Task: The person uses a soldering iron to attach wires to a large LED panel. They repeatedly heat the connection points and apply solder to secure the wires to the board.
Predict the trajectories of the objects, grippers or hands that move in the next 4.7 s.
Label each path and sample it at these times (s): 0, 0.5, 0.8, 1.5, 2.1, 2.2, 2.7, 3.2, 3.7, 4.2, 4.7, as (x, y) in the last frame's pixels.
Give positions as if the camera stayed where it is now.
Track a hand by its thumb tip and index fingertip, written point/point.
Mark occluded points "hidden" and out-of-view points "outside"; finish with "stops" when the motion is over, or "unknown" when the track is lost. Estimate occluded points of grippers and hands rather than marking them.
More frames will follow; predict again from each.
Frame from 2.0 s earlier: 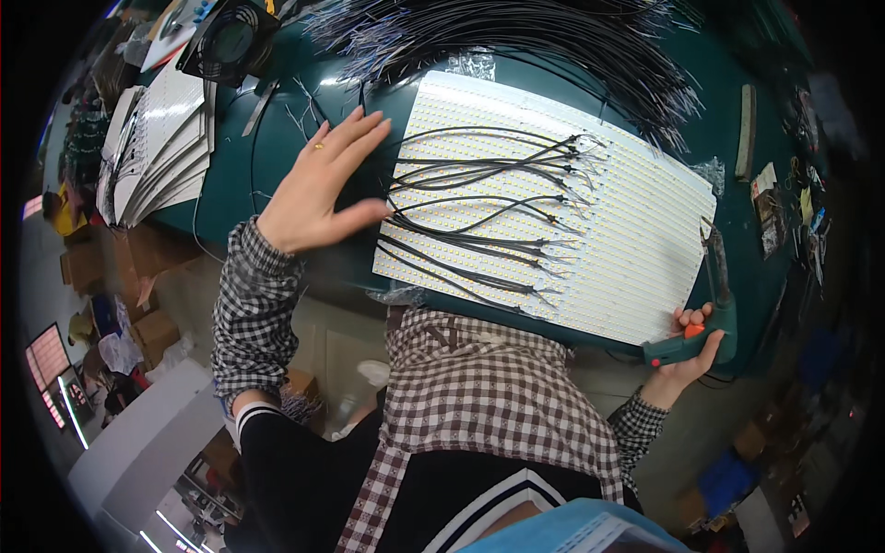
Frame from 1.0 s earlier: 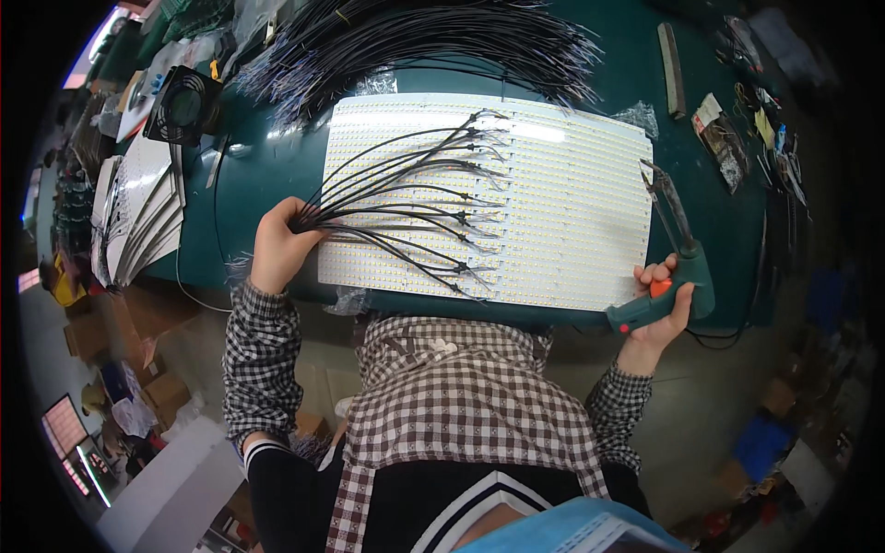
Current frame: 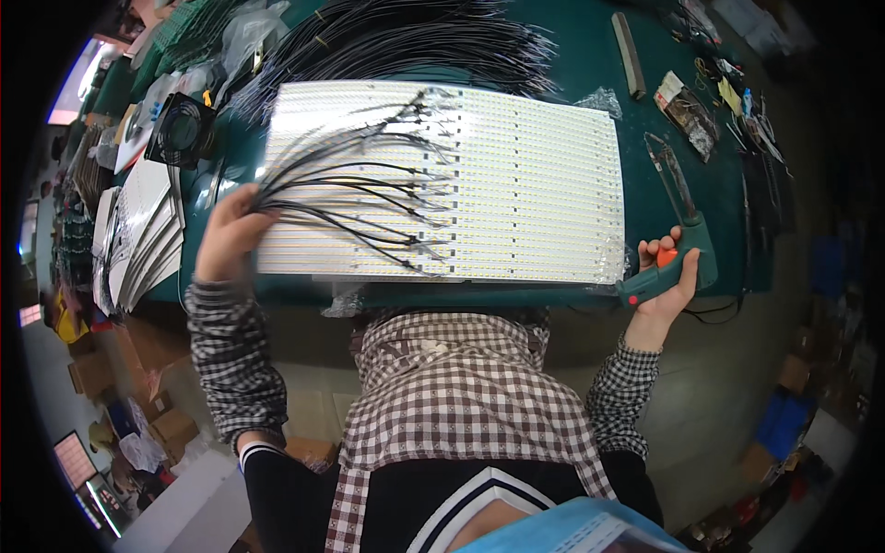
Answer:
green soldering gun: (690, 249) (687, 242) (693, 262) (698, 267) (695, 259) (688, 248) (678, 317) (687, 215) (657, 204) (660, 237) (643, 255)
white LED panel: (449, 180) (174, 143) (454, 155) (470, 244) (472, 227) (470, 225) (482, 230) (492, 235) stops
small bunch of black wires: (339, 191) (433, 157) (521, 136) (556, 232) (357, 218) (364, 227) (388, 238) (409, 260) stops
left hand: (270, 217)/(275, 199) (177, 73)/(201, 26) (421, 49)/(459, 30) (633, 155)/(636, 150) (274, 180)/(295, 139) (283, 203)/(294, 166) (308, 221)/(316, 179) (327, 190)/(336, 152) (470, 156)/(469, 147) (487, 157)/(480, 150) (484, 158)/(478, 152)
right hand: (697, 252)/(674, 230) (697, 240)/(679, 218) (702, 264)/(687, 241) (706, 274)/(690, 249) (695, 268)/(671, 236) (687, 261)/(668, 228) (675, 331)/(660, 302) (690, 221)/(658, 195) (661, 217)/(624, 196) (650, 248)/(626, 221) (617, 265)/(608, 241)

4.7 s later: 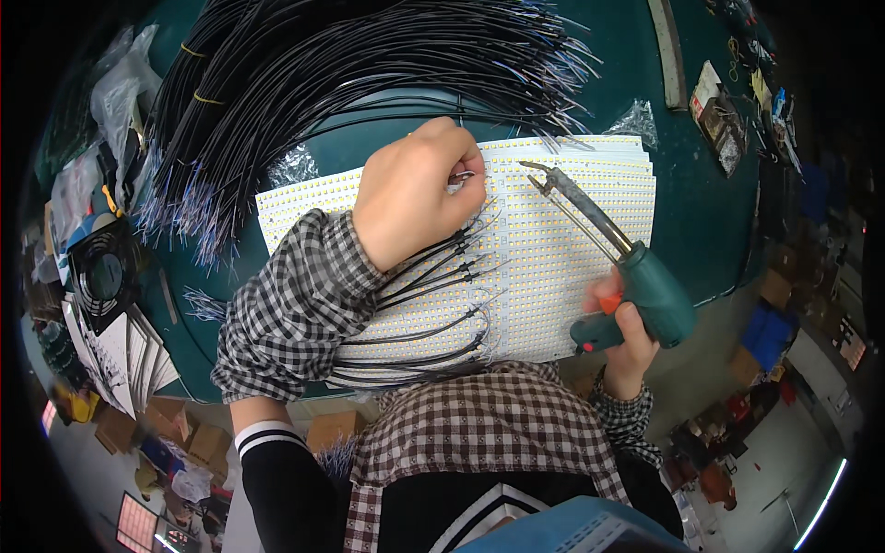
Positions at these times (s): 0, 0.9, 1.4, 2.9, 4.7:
green soldering gun: (649, 290) (627, 298) (623, 298) (643, 212) (550, 198)
red stool with black top: hidden hidden hidden (532, 354) (510, 275)
right hand: (622, 306)/(612, 262) (576, 313)/(590, 288) (572, 314)/(591, 285) (602, 320)/(596, 308) (520, 246)/(533, 239)

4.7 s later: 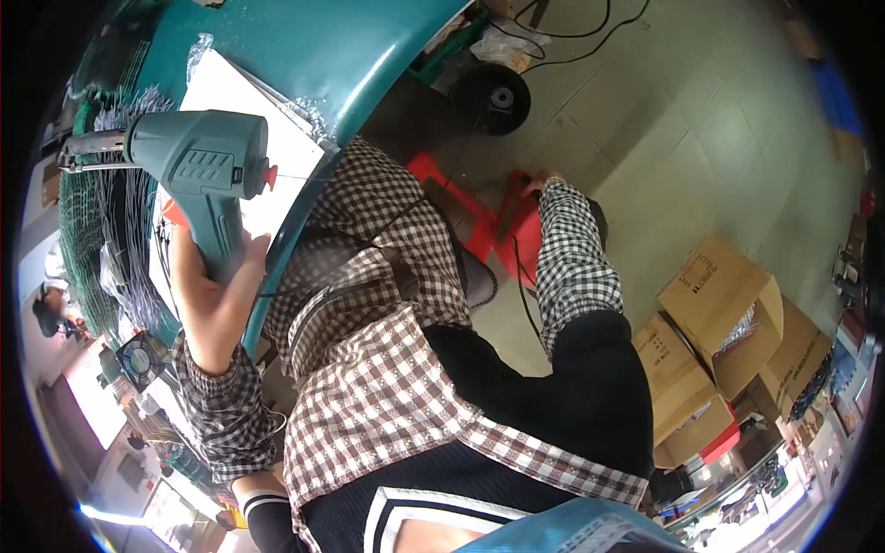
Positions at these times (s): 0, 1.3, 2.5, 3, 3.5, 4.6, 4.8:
green soldering gun: (196, 163) (208, 160) (242, 165) (232, 173) (206, 178) (220, 179) (216, 189)
red stool with black top: (539, 232) (556, 195) (570, 190) (573, 192) (568, 196) (556, 180) (550, 180)
left hand: (251, 240)/(227, 207) (253, 244)/(221, 203) (282, 254)/(231, 197) (274, 259)/(230, 207) (258, 266)/(220, 219) stops
right hand: (526, 197)/(540, 182) (616, 179)/(602, 197) (605, 239)/(618, 207) (560, 222)/(559, 230) (564, 217)/(554, 231) (548, 222)/(562, 225) (558, 240)/(568, 226)

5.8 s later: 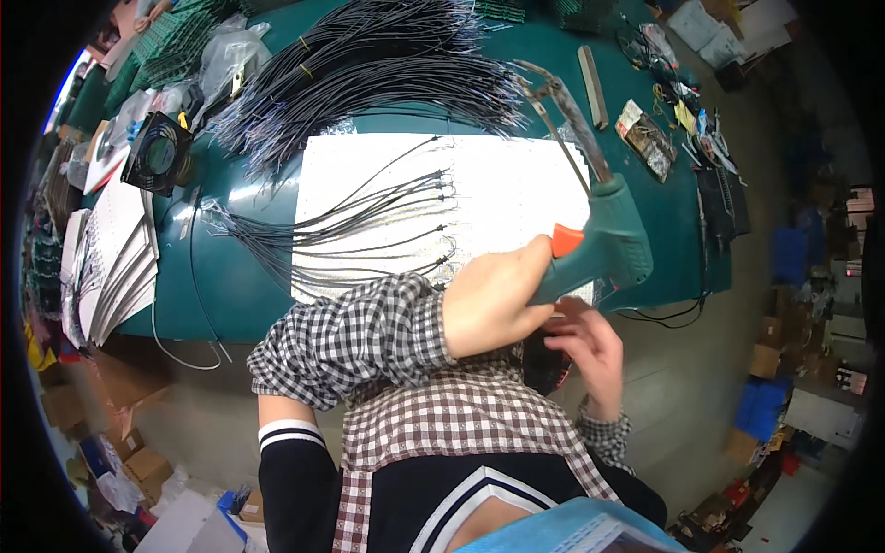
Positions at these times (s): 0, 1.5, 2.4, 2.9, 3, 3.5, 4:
green soldering gun: (610, 238) (638, 231) (624, 245) (612, 260) stops
left hand: (541, 303)/(544, 252) (449, 195)/(446, 188) (469, 185)/(465, 182) stops
right hand: (561, 351)/(552, 313) (623, 245)/(600, 229) (604, 258)/(587, 241) (583, 274)/(575, 254) (581, 277)/(574, 255) (570, 287)/(567, 266) (569, 289)/(566, 271)

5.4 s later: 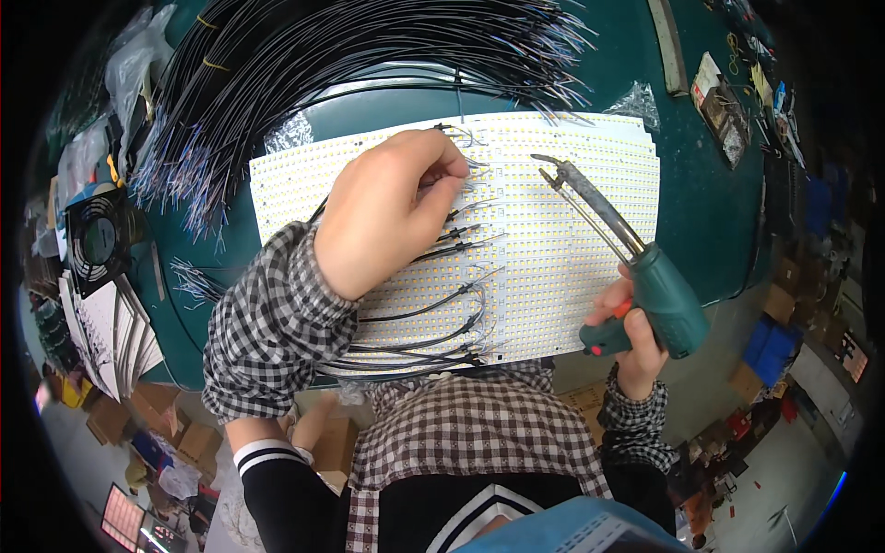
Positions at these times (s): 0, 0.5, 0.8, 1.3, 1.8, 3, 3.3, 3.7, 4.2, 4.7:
green soldering gun: (662, 294) (656, 300) (650, 305) (638, 307) (633, 306) (651, 310) (649, 312) (645, 313) (636, 320) (629, 319)
left hand: (456, 185)/(452, 172) (470, 185)/(464, 178) (474, 188)/(467, 185) (470, 185)/(467, 176) (469, 185)/(469, 178) (472, 201)/(468, 194) stops
right hand: (632, 313)/(618, 261) (626, 317)/(613, 267) (612, 323)/(603, 271) (594, 326)/(589, 280) (580, 327)/(579, 312) (620, 326)/(608, 277) (619, 329)/(608, 280) (611, 332)/(600, 284) (595, 340)/(589, 290) (584, 339)/(582, 324)

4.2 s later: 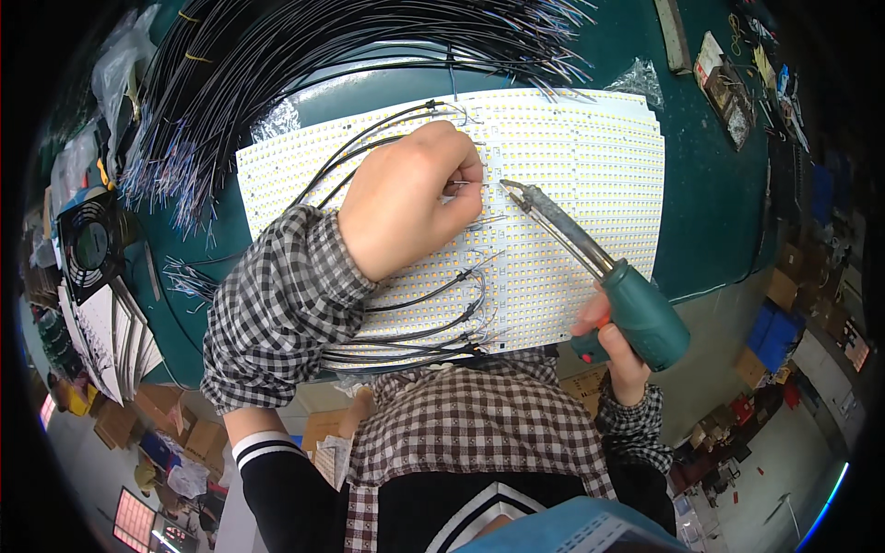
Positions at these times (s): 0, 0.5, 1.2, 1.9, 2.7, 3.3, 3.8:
green soldering gun: (640, 310) (634, 309) (638, 308) (645, 281) (666, 304) (664, 306) (653, 316)
left hand: (471, 190)/(466, 180) (469, 189)/(464, 180) (469, 188)/(463, 179) (457, 216)/(445, 205) (451, 206)/(456, 196) (468, 205)/(463, 197) (468, 206)/(466, 197)
right hand: (598, 331)/(590, 277) (586, 329)/(583, 314) (590, 329)/(586, 292) (618, 294)/(606, 259) (640, 320)/(624, 271) (640, 323)/(620, 274) (622, 336)/(605, 284)

